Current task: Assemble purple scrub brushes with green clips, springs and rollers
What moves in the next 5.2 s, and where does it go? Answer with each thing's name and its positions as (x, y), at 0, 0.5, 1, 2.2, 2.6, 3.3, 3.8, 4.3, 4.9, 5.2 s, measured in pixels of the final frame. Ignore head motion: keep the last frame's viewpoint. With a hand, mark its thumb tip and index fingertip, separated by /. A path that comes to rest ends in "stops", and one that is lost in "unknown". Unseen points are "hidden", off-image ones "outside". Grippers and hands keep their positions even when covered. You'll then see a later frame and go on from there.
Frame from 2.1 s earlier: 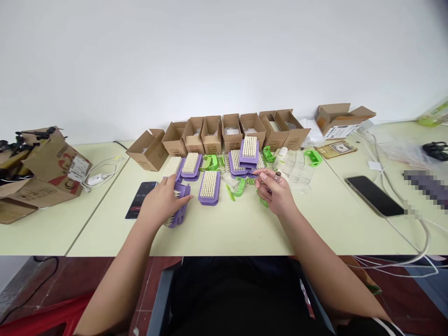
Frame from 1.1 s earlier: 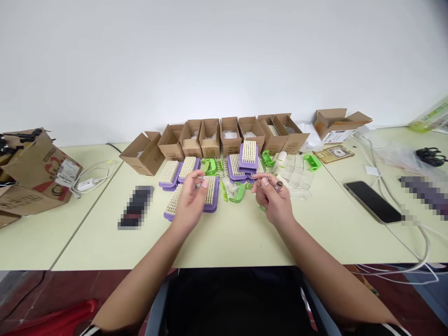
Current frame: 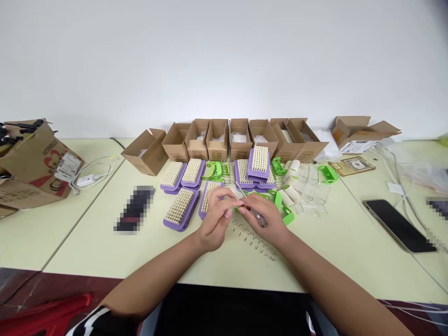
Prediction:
slim metal screwdriver: (252, 208) (255, 213) (279, 201) (267, 212) (270, 201) (265, 204) (261, 205) (260, 208) (261, 205) (261, 205)
small green plastic plate: (235, 212) (236, 201) (240, 203) (237, 201) (237, 201) (237, 204) (233, 201) stops
metal coil spring: (253, 242) (260, 247) (249, 239) (235, 235) (250, 233) (234, 240) (232, 233) (226, 229) (230, 230) (226, 226)
left hand: (228, 211)/(242, 202) (233, 210)/(242, 192) (240, 203)/(251, 206) (236, 198)/(245, 203) (237, 198)/(244, 203) (238, 201)/(241, 209) (233, 196)/(236, 202) (231, 193)/(236, 199) stops
right hand: (240, 211)/(234, 208) (242, 210)/(238, 214) (264, 197)/(261, 203) (248, 208)/(253, 219) (258, 195)/(262, 203) (251, 202)/(258, 209) (248, 206)/(252, 210) (246, 211)/(245, 214) (248, 206)/(248, 209) (249, 206)/(250, 207)

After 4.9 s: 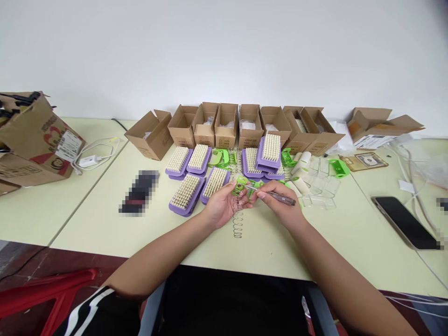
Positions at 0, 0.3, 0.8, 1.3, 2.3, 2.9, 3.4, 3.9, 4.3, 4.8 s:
slim metal screwdriver: (272, 194) (272, 193) (278, 191) (279, 191) (275, 197) (266, 202) (281, 196) (272, 193) (264, 195) (261, 196)
small green plastic plate: (239, 187) (239, 187) (240, 189) (242, 187) (246, 190) (240, 189) (240, 185) (239, 187) (245, 194) (247, 200)
metal coil spring: (238, 217) (234, 213) (239, 219) (255, 218) (256, 213) (258, 214) (260, 206) (235, 211) (227, 231) (242, 237)
left hand: (239, 181)/(247, 185) (238, 180)/(248, 185) (240, 182)/(249, 187) (242, 182)/(249, 188) (246, 187)/(252, 187) (241, 183)/(248, 186) (239, 180)/(247, 182) (238, 180)/(245, 186) (251, 192)/(249, 198) (252, 200)/(250, 203)
right hand: (259, 194)/(258, 198) (260, 194)/(260, 196) (267, 189)/(268, 193) (270, 189)/(267, 192) (261, 192)/(258, 201) (255, 198)/(251, 204) (269, 188)/(264, 198) (262, 189)/(257, 187) (253, 194)/(246, 194) (252, 195)/(248, 199)

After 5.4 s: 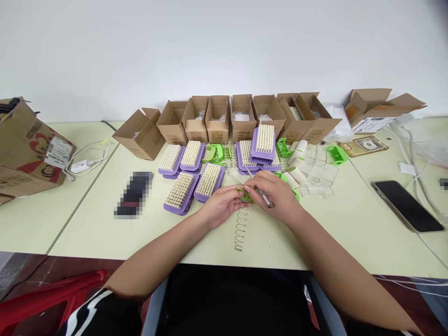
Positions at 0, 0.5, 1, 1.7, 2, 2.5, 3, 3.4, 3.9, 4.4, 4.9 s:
slim metal screwdriver: (260, 189) (273, 190) (275, 189) (276, 187) (267, 184) (257, 189) (256, 190) (255, 188) (261, 200) (261, 198) (269, 190)
small green plastic plate: (244, 195) (241, 184) (244, 185) (243, 183) (244, 185) (238, 185) (238, 183) (239, 189) (232, 185) (233, 184) (237, 181)
metal coil spring: (242, 227) (254, 208) (244, 212) (251, 214) (256, 219) (238, 216) (230, 212) (233, 219) (234, 215) (235, 214) (246, 212)
left hand: (247, 193)/(251, 191) (237, 180)/(245, 175) (239, 181)/(248, 178) (239, 182)/(244, 176) (243, 185)/(244, 183) (243, 185)/(241, 185) (241, 186)/(243, 178) (240, 192)/(244, 179) (231, 187)/(234, 180) (232, 185)/(235, 180) (239, 182)/(242, 176)
right hand: (248, 190)/(246, 191) (271, 183)/(264, 190) (266, 180)/(265, 195) (273, 177)/(265, 185) (257, 180)/(252, 179) (247, 187)/(245, 188) (246, 188)/(243, 189) (246, 185)/(243, 186) (257, 195)/(255, 202) (251, 194)/(250, 202) (260, 182)/(259, 193)

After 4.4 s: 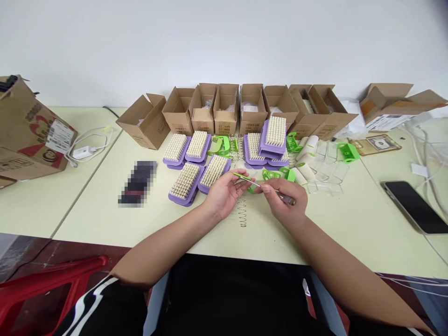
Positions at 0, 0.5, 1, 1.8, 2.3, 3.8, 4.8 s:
slim metal screwdriver: (272, 191) (282, 184) (283, 184) (278, 191) (284, 187) (277, 184) (282, 187)
small green plastic plate: (242, 176) (246, 174) (251, 175) (250, 176) (250, 174) (246, 177) (248, 178)
metal coil spring: (242, 207) (254, 206) (270, 205) (262, 202) (269, 200) (252, 206) (263, 207)
left hand: (240, 178)/(244, 172) (248, 174)/(251, 168) (249, 169)/(254, 169) (246, 168)/(251, 166) (246, 167)/(250, 165) (242, 174)/(245, 169) (247, 177)/(252, 173)
right hand: (261, 187)/(260, 195) (273, 175)/(270, 187) (274, 176)/(272, 186) (260, 189)/(267, 194) (274, 181)/(272, 186) (267, 175)/(268, 188) (274, 175)/(272, 191)

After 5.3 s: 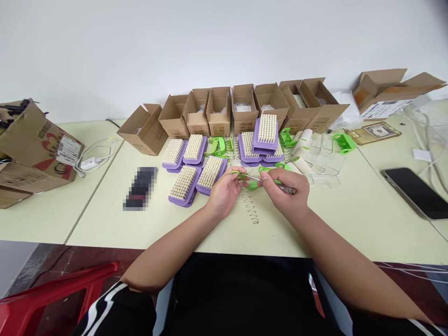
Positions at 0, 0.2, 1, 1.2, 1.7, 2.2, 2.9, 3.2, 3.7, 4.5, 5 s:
slim metal screwdriver: (272, 184) (273, 183) (272, 181) (272, 180) (270, 184) (258, 192) (252, 191) (269, 175) (274, 162) (270, 166) (273, 168)
metal coil spring: (250, 204) (250, 205) (253, 204) (255, 204) (256, 206) (252, 205) (245, 203) (260, 197) (257, 202) (256, 209) (254, 208)
left hand: (238, 175)/(244, 172) (239, 174)/(242, 173) (239, 176)/(239, 173) (238, 176)/(237, 172) (239, 177)/(237, 171) (237, 175)/(235, 168) (236, 174)/(239, 168) (237, 174)/(243, 168) (240, 175)/(248, 168) (243, 177)/(254, 171) (242, 175)/(252, 171)
right hand: (259, 176)/(263, 188) (265, 173)/(264, 187) (264, 171)/(264, 184) (264, 171)/(265, 184) (262, 174)/(261, 188) (249, 187)/(250, 195) (244, 185)/(248, 197) (257, 165)/(260, 182) (262, 150)/(264, 165) (265, 153)/(266, 165) (266, 153)/(266, 167)

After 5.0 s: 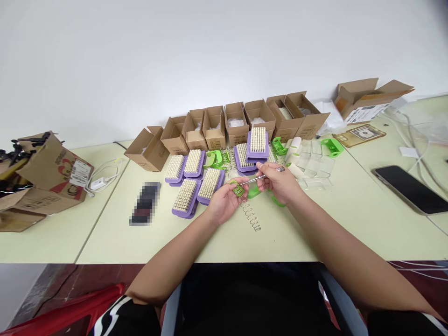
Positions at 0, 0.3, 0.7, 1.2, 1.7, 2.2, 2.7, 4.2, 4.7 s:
slim metal screwdriver: (265, 175) (263, 177) (260, 177) (260, 179) (283, 169) (291, 167) (284, 169) (281, 170) (289, 166)
small green plastic plate: (238, 189) (237, 188) (236, 189) (237, 190) (292, 250) (246, 217) hidden (200, 156) (208, 160)
metal coil spring: (251, 214) (251, 207) (243, 211) (263, 222) (286, 229) (253, 207) hidden (226, 163) (226, 163)
left hand: (238, 184)/(247, 180) (235, 183)/(244, 177) (236, 183)/(246, 179) (236, 182)/(245, 180) (310, 274)/(285, 246) (255, 221)/(250, 217) (229, 150)/(221, 149) (202, 157)/(205, 157) (230, 192)/(233, 193)
right hand: (256, 163)/(259, 176) (255, 166)/(256, 179) (253, 167)/(256, 178) (251, 170)/(257, 184) (281, 155)/(274, 167) (295, 151)/(285, 163) (286, 154)/(279, 165) (281, 157)/(274, 168) (291, 152)/(284, 162)

